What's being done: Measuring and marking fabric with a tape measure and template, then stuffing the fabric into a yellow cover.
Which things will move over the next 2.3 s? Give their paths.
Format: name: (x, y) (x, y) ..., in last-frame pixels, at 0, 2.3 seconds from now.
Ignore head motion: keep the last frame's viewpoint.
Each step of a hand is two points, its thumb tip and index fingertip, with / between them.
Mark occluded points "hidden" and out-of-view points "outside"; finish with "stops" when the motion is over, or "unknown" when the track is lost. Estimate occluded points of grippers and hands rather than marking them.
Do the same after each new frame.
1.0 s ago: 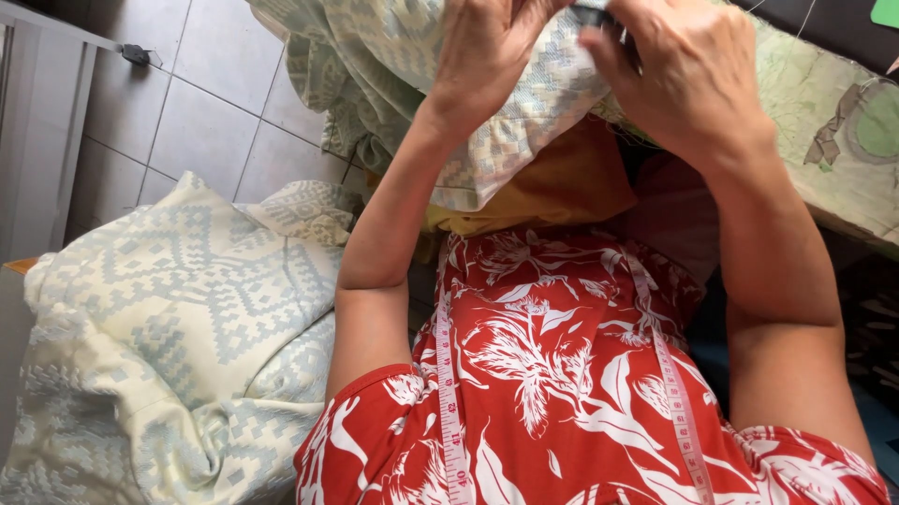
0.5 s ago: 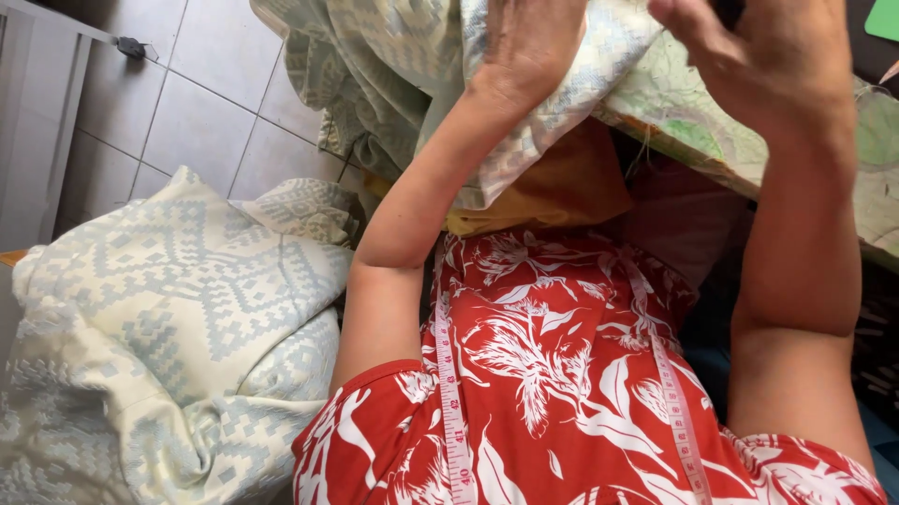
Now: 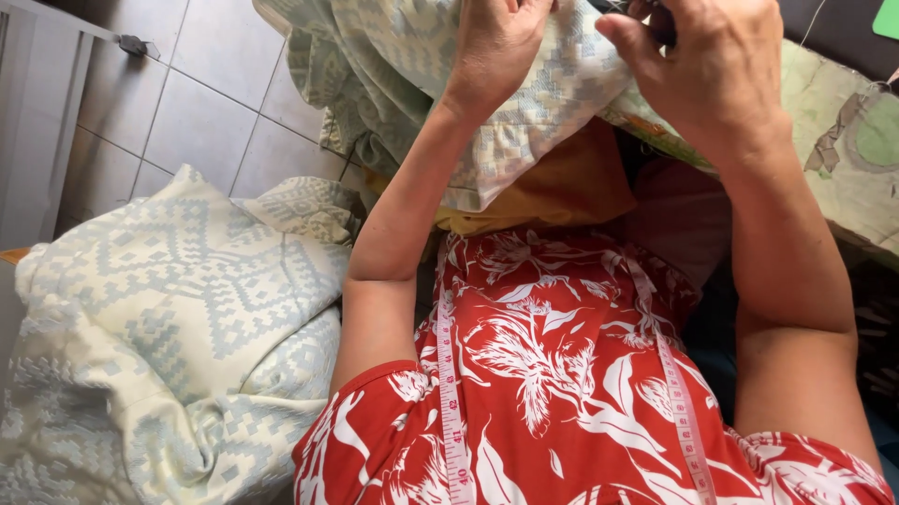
pale green patterned fabric: (421, 63) (466, 89)
left hand: outside/(537, 15) (561, 273)/(587, 246)
right hand: (605, 14)/(664, 12) outside/(815, 55)

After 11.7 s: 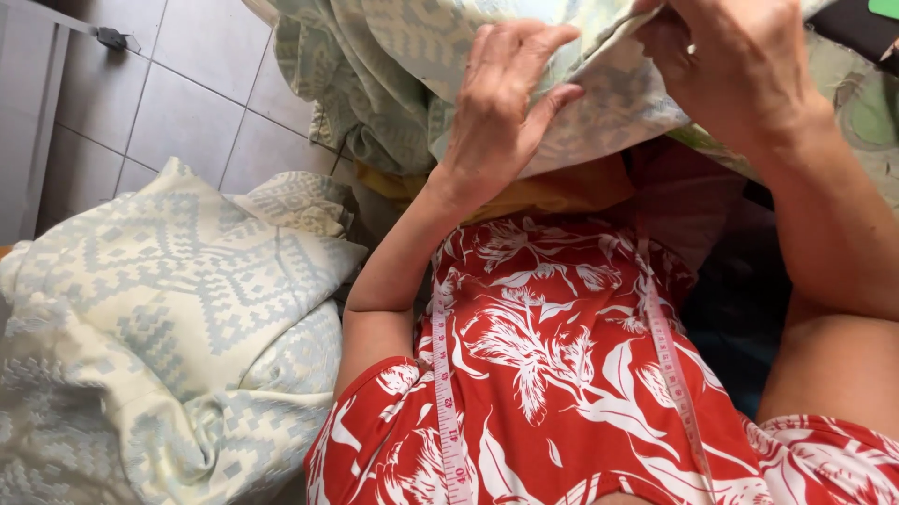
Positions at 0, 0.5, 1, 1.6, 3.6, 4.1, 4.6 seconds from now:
pale green patterned fabric: (442, 63) (499, 64) (510, 114) (441, 110) (419, 117) (389, 103) (327, 74)
yellow fabric cover: (548, 194) (548, 194) (548, 194) (548, 194) (551, 194) (550, 167) (558, 156)
blue thread snips: hidden outside (832, 107) (528, 131) hidden hidden outside
left hand: (582, 76)/(569, 39) (531, 114)/(534, 97) (504, 110)/(496, 126) (510, 118)/(507, 106) (475, 116)/(469, 88) unknown
right hand: (669, 16)/(653, 7) (881, 119)/outside (819, 137)/(807, 116) (528, 135)/(558, 134) (649, 218)/(666, 191) (630, 155)/(638, 145) (696, 3)/(742, 42)

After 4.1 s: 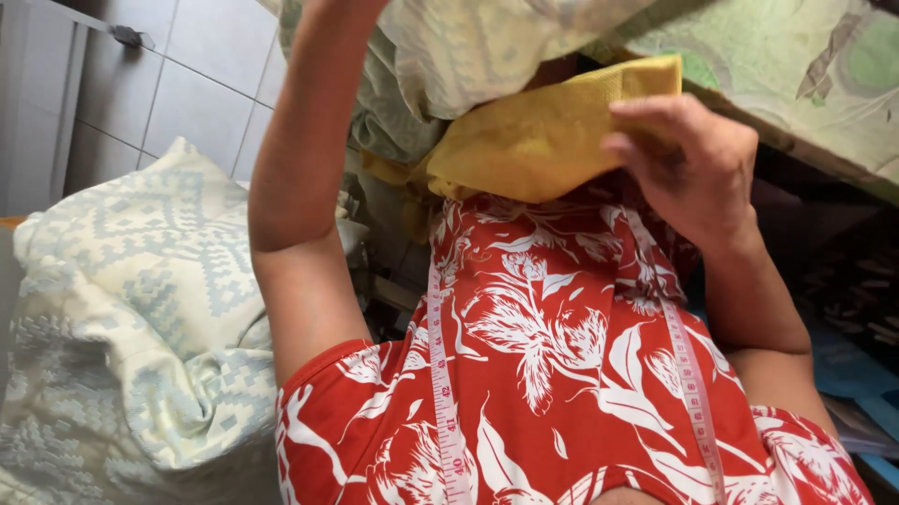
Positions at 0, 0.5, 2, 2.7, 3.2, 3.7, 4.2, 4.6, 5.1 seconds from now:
pale green patterned fabric: (381, 78) (310, 37) (381, 54) (393, 74) (403, 79) (440, 63) (445, 71) (457, 73) (466, 74)
yellow fabric cover: (541, 137) (548, 112) (589, 112) (597, 133) (601, 131) (607, 144) (606, 152) (613, 157) (613, 162)
right hand: (619, 122)/(625, 109) outside outside outside outside (797, 34)/(865, 24) (787, 87)/(841, 73) (784, 89)/(836, 83) (774, 106)/(832, 98)

